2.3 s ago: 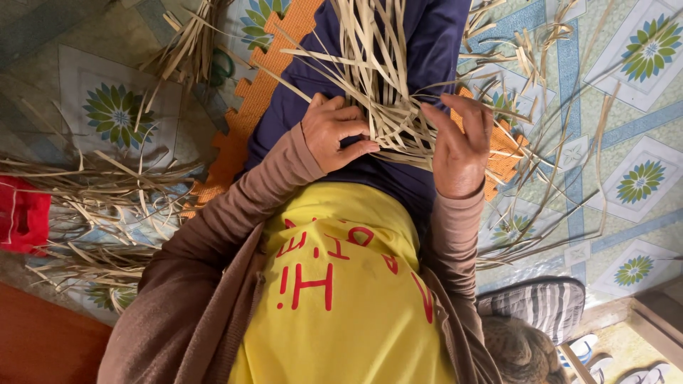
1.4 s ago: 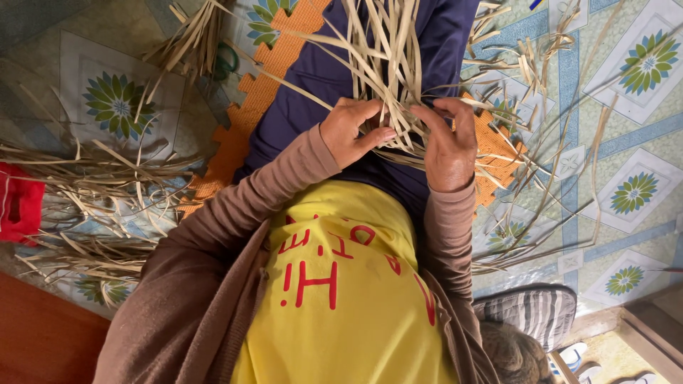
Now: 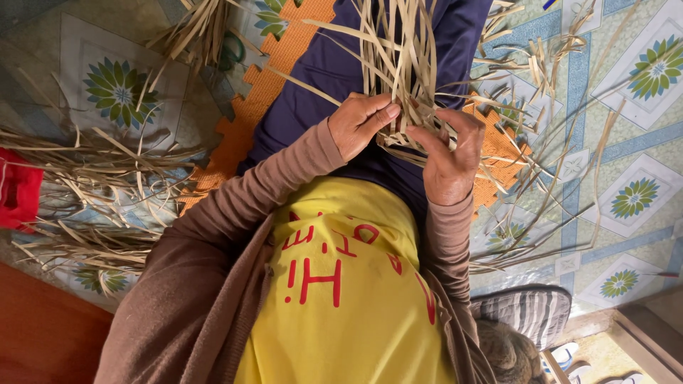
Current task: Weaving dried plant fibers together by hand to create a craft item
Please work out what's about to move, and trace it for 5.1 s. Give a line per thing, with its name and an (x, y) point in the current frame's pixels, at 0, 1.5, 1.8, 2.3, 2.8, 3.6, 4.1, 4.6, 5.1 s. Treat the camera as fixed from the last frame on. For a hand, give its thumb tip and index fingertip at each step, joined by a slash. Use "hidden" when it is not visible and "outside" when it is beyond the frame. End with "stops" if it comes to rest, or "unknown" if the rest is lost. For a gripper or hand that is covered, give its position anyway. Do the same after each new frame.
partly woven bundle of dried leaf strips: (410, 102) (414, 106) (413, 107) (416, 106) (414, 103) (414, 102) (423, 94) stops
left hand: (395, 102)/(389, 124) (395, 106)/(377, 130) (397, 104)/(384, 126) (400, 104)/(385, 124) (393, 98)/(380, 122) (389, 126)/(394, 119) (399, 115)/(410, 104) stops
right hand: (441, 130)/(404, 126) (458, 124)/(422, 122) (455, 127)/(415, 127) (444, 130)/(404, 131) (431, 129)/(394, 131) (436, 133)/(407, 126) (439, 123)/(429, 114) (434, 123)/(424, 114) (426, 122)/(428, 124)

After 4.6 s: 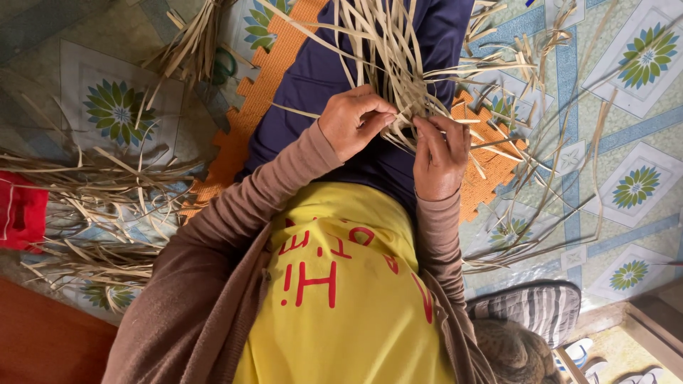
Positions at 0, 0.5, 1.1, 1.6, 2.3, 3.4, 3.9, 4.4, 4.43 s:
partly woven bundle of dried leaf strips: (410, 98) (412, 99) (408, 100) (405, 110) stops
left hand: (391, 116)/(396, 113) (389, 117)/(397, 112) (391, 121)/(392, 115) (373, 136)/(376, 135) (376, 139)/(376, 138) (378, 138)/(380, 136) stops
right hand: (423, 124)/(412, 116) (416, 123)/(418, 125) (407, 134)/(409, 137) (444, 135)/(432, 133) (432, 122)/(412, 124) (435, 124)/(428, 122) (437, 115)/(412, 115) (437, 121)/(406, 125) (435, 121)/(405, 125)

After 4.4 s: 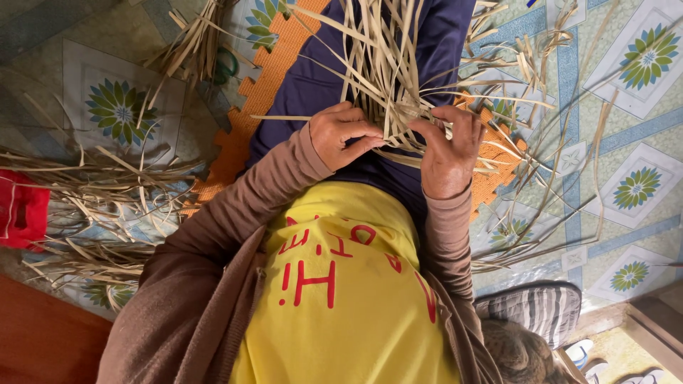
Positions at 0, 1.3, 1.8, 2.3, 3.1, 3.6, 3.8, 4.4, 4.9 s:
left hand: (383, 136)/(384, 137) (378, 108)/(372, 112) (374, 96)/(372, 98) (382, 80)/(376, 92) (297, 48)/(301, 54) (366, 119)/(359, 121) (366, 124)/(363, 129) (377, 138)/(376, 132) (382, 126)/(387, 119)
right hand: (437, 119)/(406, 123) (387, 139)/(400, 124) (385, 139)/(397, 122) (387, 137)/(403, 121) (389, 137)/(402, 119) (383, 137)/(400, 114) (383, 137)/(399, 113) (386, 134)/(403, 111) (405, 122)/(419, 105)

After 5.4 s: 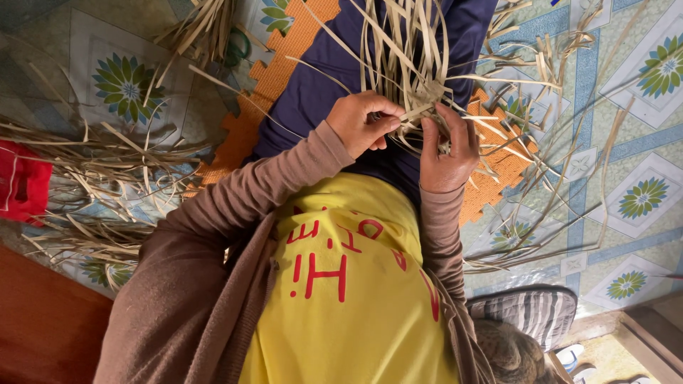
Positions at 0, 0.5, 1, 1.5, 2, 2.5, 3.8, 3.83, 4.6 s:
partly woven bundle of dried leaf strips: (423, 92) (424, 92) (423, 97) (423, 99) (422, 99) (420, 100) (432, 95) (432, 95) (441, 97)
left hand: (395, 124)/(402, 115) (403, 120)/(405, 110) (402, 128)/(401, 119) (399, 132)/(398, 124) (400, 132)/(398, 124) (401, 131)/(402, 123) (423, 117)/(428, 113) stops
right hand: (424, 115)/(438, 103) (423, 117)/(437, 105) (422, 120)/(438, 108) (457, 120)/(429, 105) (454, 124)/(419, 119) (437, 118)/(427, 112) (436, 94)/(441, 92) (442, 94)/(448, 91) (445, 115)/(444, 125)

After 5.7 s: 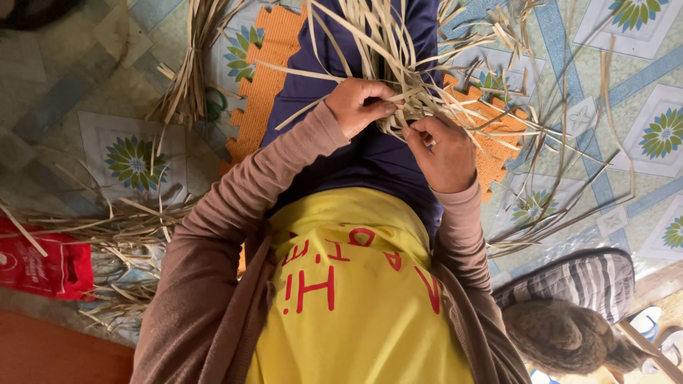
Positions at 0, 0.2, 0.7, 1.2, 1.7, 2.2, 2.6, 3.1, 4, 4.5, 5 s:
partly woven bundle of dried leaf strips: (410, 91) (408, 89) (399, 95) (392, 95) (392, 95) (398, 95) (395, 94) (388, 99) (397, 95) (393, 94) (396, 102)
left hand: (395, 110)/(398, 105) (394, 102)/(398, 106) (386, 114)/(389, 111) (382, 127)/(385, 121) (387, 119)/(389, 113) (382, 122)/(389, 114) (379, 123)/(385, 113) (382, 135)/(379, 128) (386, 120)/(387, 120) (387, 119)/(384, 115) (377, 125)/(379, 124)
right hand: (406, 130)/(412, 134) (403, 127)/(411, 131) (414, 118)/(419, 125) (390, 103)/(397, 101) (390, 96)/(397, 91) (396, 124)/(405, 122) (387, 131)/(398, 128) (379, 115)/(381, 113) (405, 105)/(409, 100) (389, 109)/(393, 108) (400, 145)/(382, 144)

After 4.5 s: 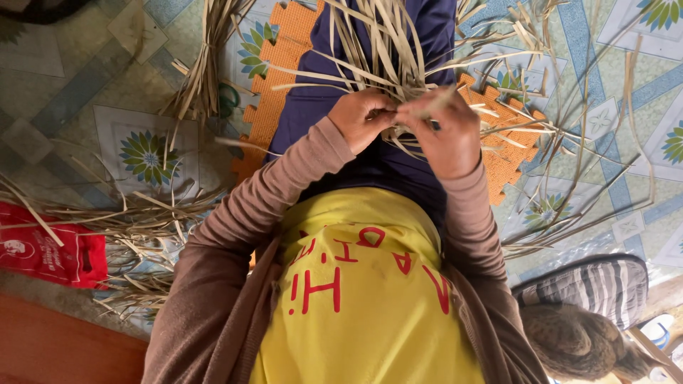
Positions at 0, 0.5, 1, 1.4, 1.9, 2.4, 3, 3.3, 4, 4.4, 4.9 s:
partly woven bundle of dried leaf strips: (406, 92) (408, 99) (403, 108) (402, 110) (405, 111) (402, 107) (403, 102) (403, 103) (406, 109) (406, 104) (400, 101)
left hand: (399, 117)/(396, 113) (388, 123)/(390, 122) (383, 134)/(387, 136) (387, 133)/(390, 131) (393, 137)/(394, 137) (387, 133)/(393, 126) (389, 130)/(393, 127) (391, 130)/(389, 126) (391, 131)/(390, 129) (397, 130)/(397, 130) (389, 132)/(390, 129)
right hand: (401, 107)/(405, 106) (411, 144)/(393, 142) (398, 145)/(404, 143) (399, 152)/(405, 150) (398, 144)/(402, 144) (404, 132)/(407, 125) (405, 114)/(403, 120) (400, 130)/(404, 133) (410, 143)/(411, 139) (404, 119)/(407, 125) (391, 124)/(412, 130)

